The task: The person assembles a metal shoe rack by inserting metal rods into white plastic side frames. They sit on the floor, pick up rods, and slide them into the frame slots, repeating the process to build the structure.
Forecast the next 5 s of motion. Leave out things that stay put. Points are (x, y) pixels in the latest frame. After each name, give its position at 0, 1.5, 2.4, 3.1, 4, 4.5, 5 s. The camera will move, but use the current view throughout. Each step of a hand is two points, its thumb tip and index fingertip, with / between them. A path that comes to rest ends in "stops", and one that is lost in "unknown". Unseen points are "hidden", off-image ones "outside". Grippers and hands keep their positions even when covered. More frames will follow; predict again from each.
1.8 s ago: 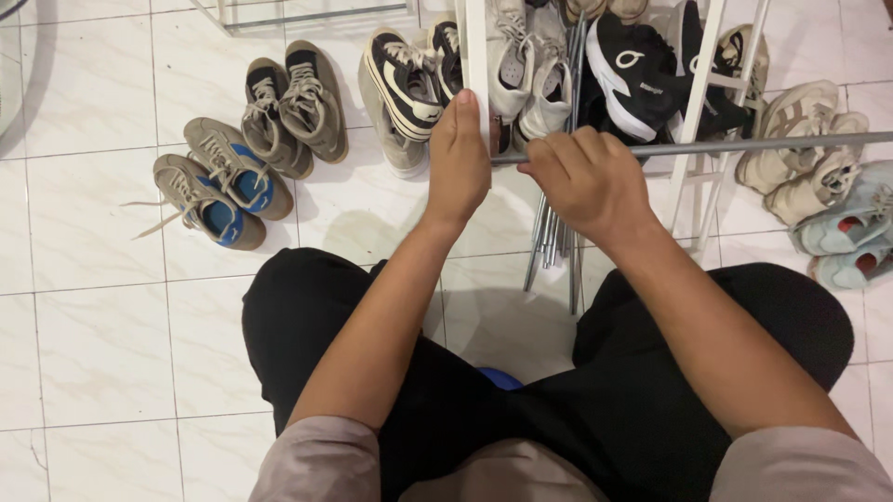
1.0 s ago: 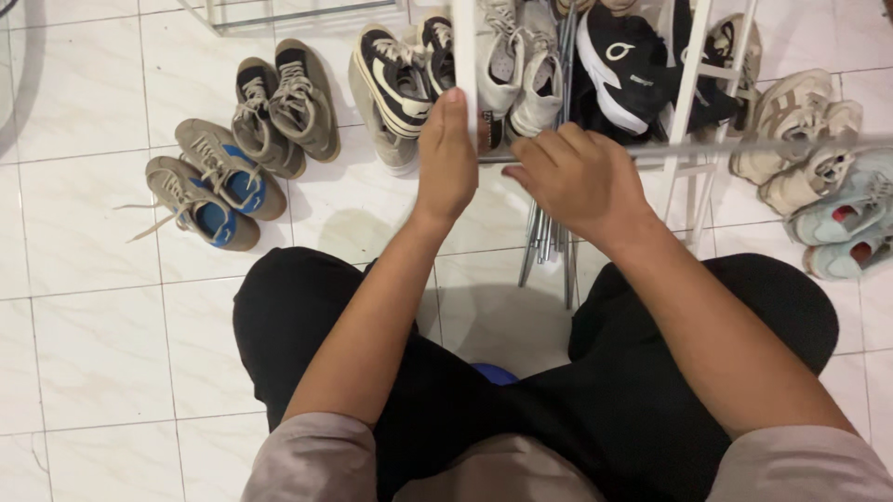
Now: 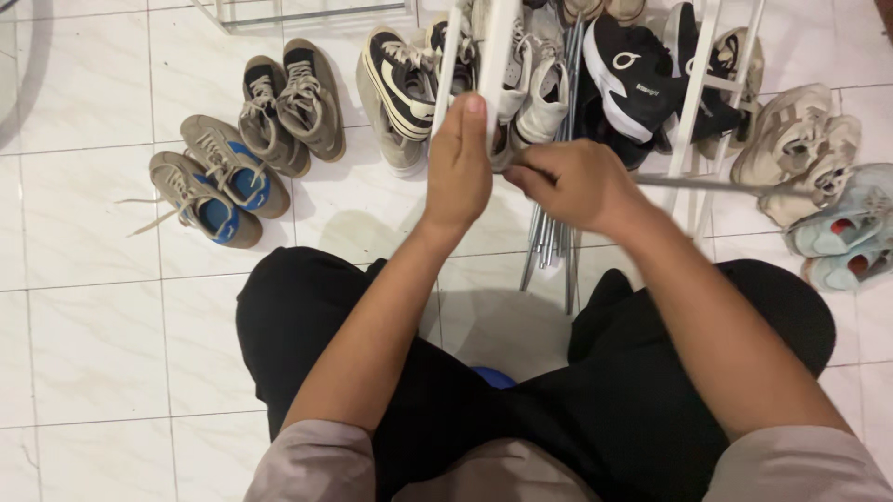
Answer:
white plastic side frame: (483, 56) (495, 59) (492, 71) (499, 69) (499, 69) (510, 68) (476, 67)
grey metal rod: (698, 184) (694, 190) (684, 213) (697, 180) (696, 187) (696, 192) (689, 128)
left hand: (472, 102)/(491, 126) (475, 96)/(494, 135) (485, 102)/(493, 143) (483, 93)/(500, 134) (486, 98)/(501, 136) (495, 97)/(505, 135) (470, 84)/(492, 116)
right hand: (517, 178)/(525, 180) (510, 169)/(521, 174) (512, 183)/(537, 184) (518, 168)/(543, 172) (512, 173)/(526, 157) (523, 167)/(543, 186) (515, 159)/(534, 143)

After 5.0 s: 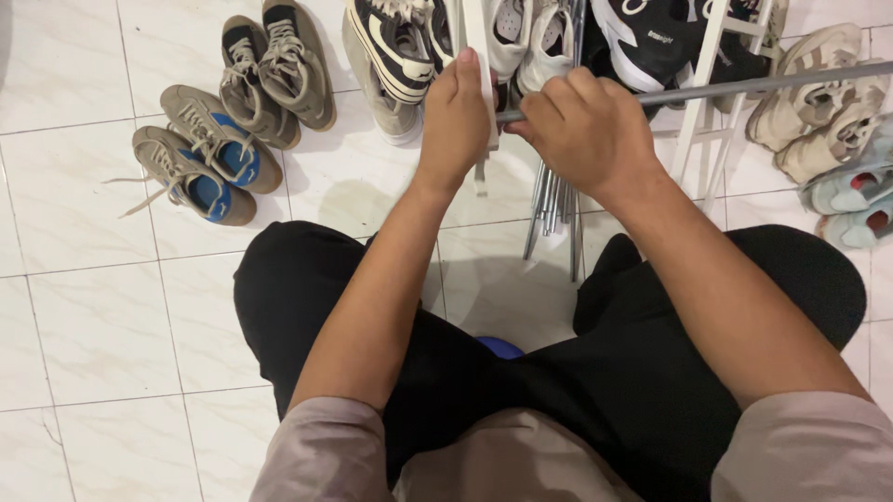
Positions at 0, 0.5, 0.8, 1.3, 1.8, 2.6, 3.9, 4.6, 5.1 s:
white plastic side frame: (472, 31) (495, 28) (510, 24) (503, 28) (511, 32) (505, 36) (498, 37) (498, 42) (461, 35)
grey metal rod: (705, 92) (704, 156) (697, 174) (703, 174) (714, 168) (717, 142) (713, 143) (715, 152) (691, 96)
left hand: (466, 50)/(489, 86) (485, 51)/(501, 93) (496, 41)/(509, 76) (485, 60)/(512, 89) (500, 67)/(522, 93) (489, 69)/(516, 94) (488, 80)/(511, 100) (492, 84)/(512, 106) (454, 50)/(481, 67)
right hand: (516, 131)/(536, 113) (513, 133)/(541, 147) (516, 134)/(536, 141) (519, 136)/(531, 150) (526, 143)/(546, 163) (511, 138)/(535, 137) (520, 150)/(534, 147) (528, 155)/(545, 161) (554, 128)/(571, 93)

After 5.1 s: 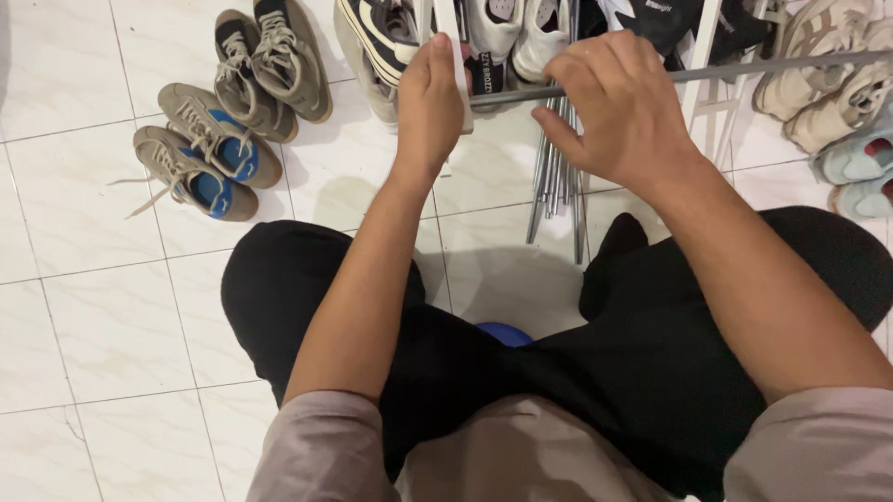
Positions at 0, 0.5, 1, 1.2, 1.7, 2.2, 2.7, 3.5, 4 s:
white plastic side frame: (444, 21) (435, 24) (416, 28) (402, 33) (391, 35) (317, 33) (335, 50) (330, 108) (321, 99)
grey metal rod: (684, 75) (573, 136) (526, 160) (514, 164) (530, 163) (517, 130) (530, 142) (573, 161) (526, 172)
white plastic side frame: (726, 31) (726, 31) (726, 31) (723, 39) (714, 57) (770, 61) (783, 74) (872, 89) (795, 111)
left hand: (437, 37)/(467, 54) (468, 69)/(461, 90) (429, 94)/(417, 88) (410, 89)/(408, 93) (388, 76)/(394, 91) (316, 73)/(326, 93) (333, 94)/(339, 112) (336, 170)/(333, 195) (330, 182)/(314, 191)
right hand: (543, 115)/(559, 78) (583, 100)/(603, 72) (603, 105)/(619, 90) (649, 130)/(684, 108) (651, 131)/(657, 140) (738, 81)/(713, 94) (734, 87)/(726, 100) (842, 53)/(839, 48) (727, 81)/(726, 83)

